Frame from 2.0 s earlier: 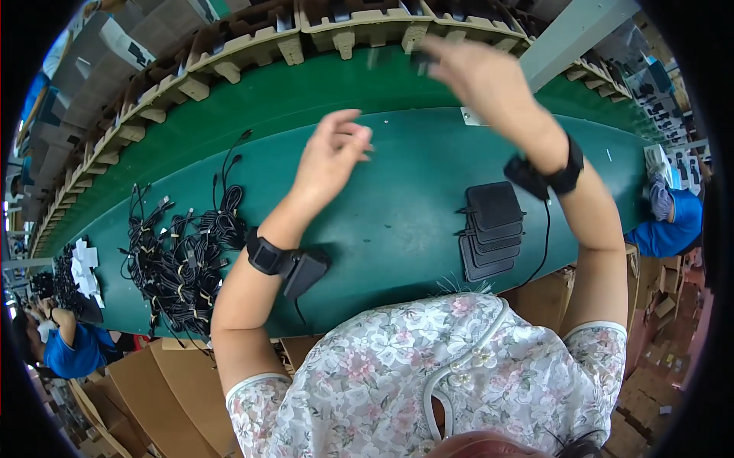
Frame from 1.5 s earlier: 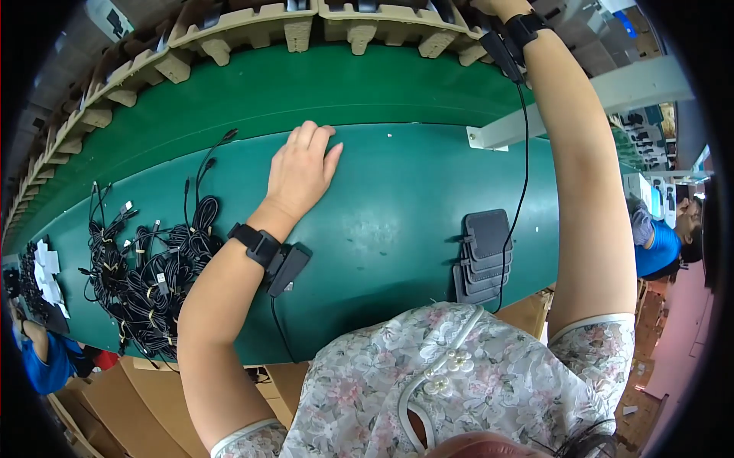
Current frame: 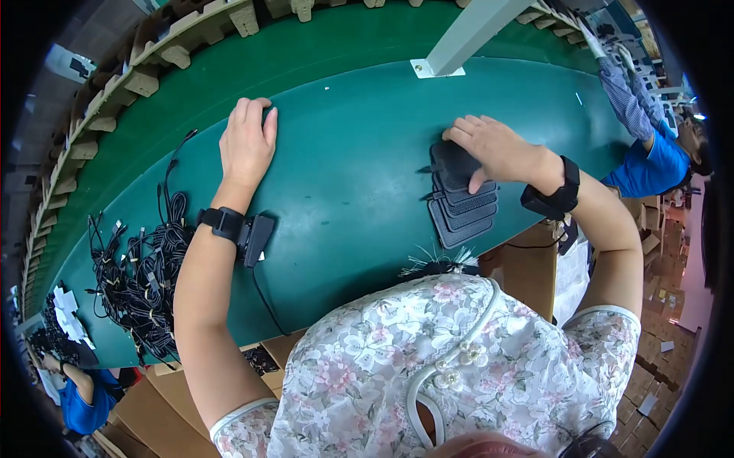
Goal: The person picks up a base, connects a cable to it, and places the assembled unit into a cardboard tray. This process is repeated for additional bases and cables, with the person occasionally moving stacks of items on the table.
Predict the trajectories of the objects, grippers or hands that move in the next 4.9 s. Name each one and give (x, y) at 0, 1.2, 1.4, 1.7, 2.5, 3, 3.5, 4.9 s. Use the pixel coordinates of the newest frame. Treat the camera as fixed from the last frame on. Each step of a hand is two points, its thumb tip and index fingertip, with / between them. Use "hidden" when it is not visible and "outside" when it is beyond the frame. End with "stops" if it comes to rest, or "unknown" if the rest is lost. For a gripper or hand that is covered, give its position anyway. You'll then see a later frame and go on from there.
coiled black USB cable: hidden hidden hidden hidden (182, 253) (182, 249) (293, 188) outside
left hand: (274, 113)/(266, 108) (348, 177)/(335, 145) (345, 181)/(330, 150) (307, 188)/(294, 167) (208, 243)/(191, 232) (205, 239)/(194, 229) (301, 206)/(282, 193) (262, 164)/(267, 153)
right hand: (473, 177)/(450, 139) outside outside (357, 41)/(315, 12) (565, 373)/(561, 371) (597, 331)/(583, 344) (322, 193)/(298, 168) outside

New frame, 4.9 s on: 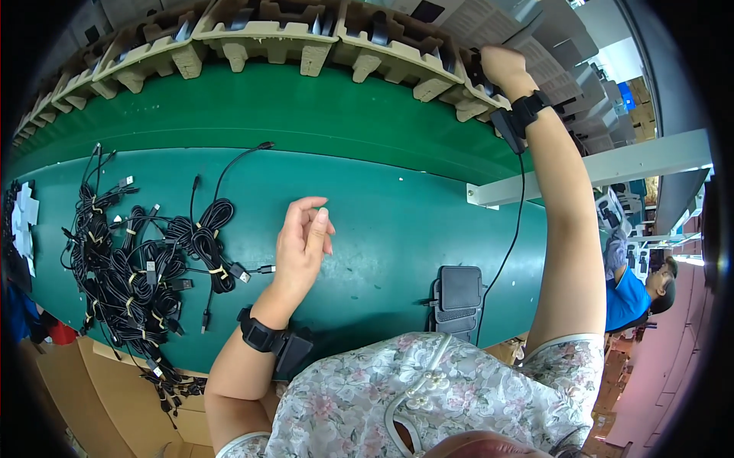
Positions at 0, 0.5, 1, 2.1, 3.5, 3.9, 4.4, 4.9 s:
coiled black USB cable: (216, 267) (216, 267) (216, 267) (316, 216) (454, 44) (419, 36) hidden hidden
left hand: (325, 214)/(328, 204) (333, 219)/(336, 214) (339, 219)/(339, 217) (394, 269)/(410, 247) (346, 230)/(350, 221) (344, 234)/(347, 225) (350, 236)/(351, 226) (345, 239)/(347, 223)
right hand: (489, 61)/(488, 61) (480, 71)/(480, 69) (477, 64)/(479, 59) (334, 169)/(308, 179) (462, 34)/(461, 31) (420, 33)/(429, 23) (421, 34)/(431, 40) (432, 45)/(435, 46)

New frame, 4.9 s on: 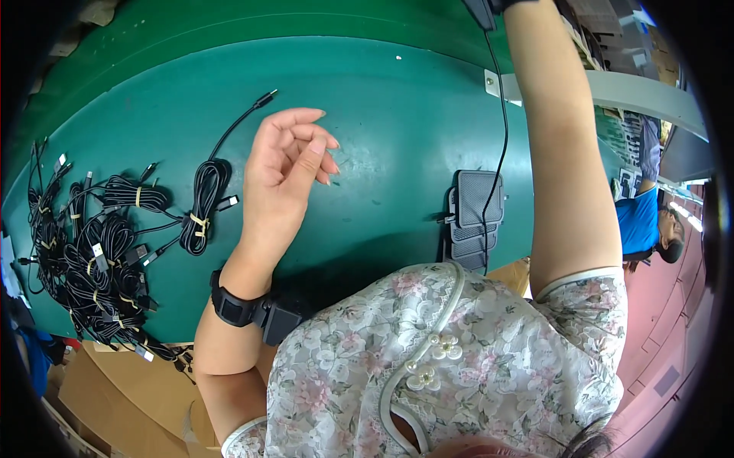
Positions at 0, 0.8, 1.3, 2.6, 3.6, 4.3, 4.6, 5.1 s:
black square base: (479, 197) (454, 188) hidden hidden hidden hidden hidden hidden
black square base: (474, 230) (474, 230) (474, 230) (474, 230) (474, 230) (405, 158) (384, 171) outside
coiled black USB cable: (204, 208) (204, 208) (204, 208) (194, 164) (275, 129) (309, 140) (341, 144) (289, 156)
left hand: (320, 139)/(321, 117) (302, 125)/(299, 106) (311, 123)/(310, 104) (404, 205)/(408, 174) (292, 95)/(295, 77) (358, 133)/(350, 120) (370, 153)/(357, 132) (325, 123)/(319, 119)
right hand: outside (456, 194)/(450, 154) outside (219, 164)/(211, 150) (442, 119)/(439, 71) (399, 177)/(391, 140) (389, 128)/(372, 107) outside

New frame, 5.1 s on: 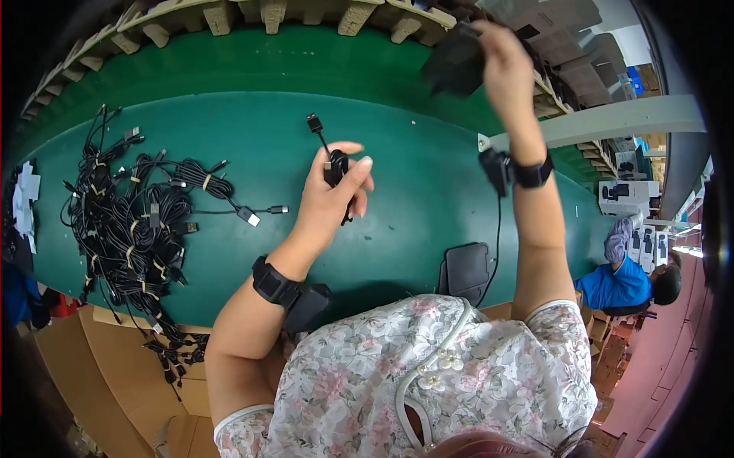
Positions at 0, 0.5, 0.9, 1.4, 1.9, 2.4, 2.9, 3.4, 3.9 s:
black square base: (456, 62) (492, 7) (477, 10) (477, 10) (477, 10) (502, 37) hidden hidden hidden
coiled black USB cable: (338, 177) (336, 178) (333, 158) (361, 149) (333, 165) (320, 186) (321, 148) (374, 153) (485, 1)
left hand: (366, 160)/(360, 159) (347, 156)/(358, 162) (328, 132)/(344, 129) (311, 122)/(354, 107) (283, 118)/(328, 131) (290, 135)/(324, 154) (271, 120)/(323, 102) (330, 132)/(365, 111) (361, 147)/(372, 138)
right hand: (482, 39)/(479, 25) outside (417, 31)/(419, 24) (367, 148)/(353, 128) (405, 90)/(398, 97) (478, 22)/(478, 15) (324, 171)/(316, 127) (358, 161)/(369, 126) outside

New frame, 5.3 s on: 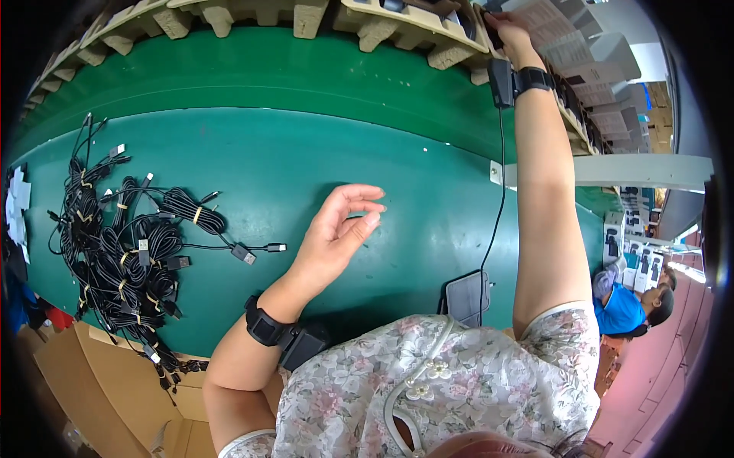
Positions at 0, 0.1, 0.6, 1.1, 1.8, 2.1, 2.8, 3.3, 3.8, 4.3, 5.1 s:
coiled black USB cable: (194, 212) (194, 212) (194, 212) (194, 212) (194, 212) (194, 212) (194, 212) (257, 158) (404, 172) (358, 221) (475, 29)
left hand: (377, 216)/(379, 193) (376, 215)/(377, 192) (381, 226)/(384, 197) (377, 211)/(377, 188) (333, 191)/(342, 179) (357, 217)/(367, 207) (394, 249)/(404, 233) (401, 245)/(416, 232) (337, 170)/(332, 136) (368, 184)/(384, 188) (356, 197)/(350, 177)
right hand: (484, 13)/(489, 16) (493, 22)/(489, 12) (490, 32)/(488, 26) (460, 295)/(462, 260) (492, 43)/(494, 56) (514, 17)/(517, 22) (213, 198)/(224, 166) (269, 165)/(257, 135) (413, 180)/(397, 142) (368, 223)/(337, 187) (473, 19)/(472, 10)

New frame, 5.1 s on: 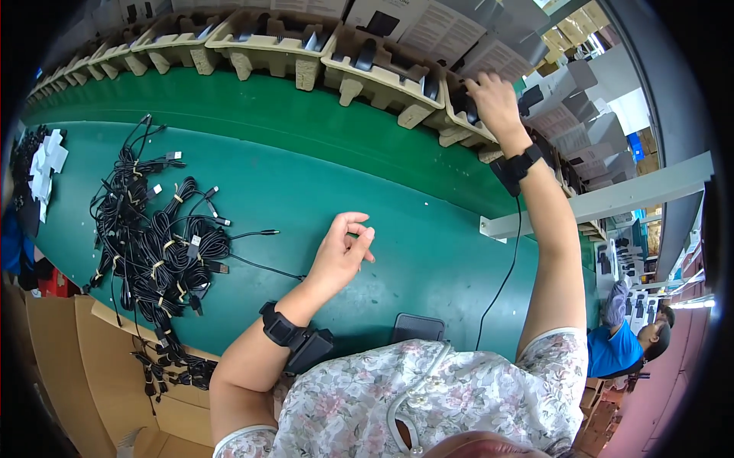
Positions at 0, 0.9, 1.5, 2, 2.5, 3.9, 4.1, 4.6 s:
black square base: (417, 332) (417, 332) (417, 332) (417, 332) (413, 270) hidden hidden hidden
coiled black USB cable: hidden hidden hidden hidden hidden (176, 257) (218, 251) (315, 233)
pile of bundled black cables: (158, 246) (158, 246) (158, 246) (158, 246) (158, 246) (158, 246) (163, 248) (165, 267)
left hand: (371, 233)/(367, 219) (392, 245)/(390, 239) (391, 246)/(391, 240) (391, 250)/(391, 246) (389, 244)/(388, 242) (426, 262)/(427, 261) (422, 252)/(426, 251) (420, 269)/(418, 258)
right hand: (471, 92)/(470, 85) (454, 89)/(462, 87) (463, 115)/(465, 101) (439, 234)/(444, 210) (426, 261)/(438, 258) (203, 264)/(187, 250) (232, 267)/(214, 244) (303, 257)/(277, 182)

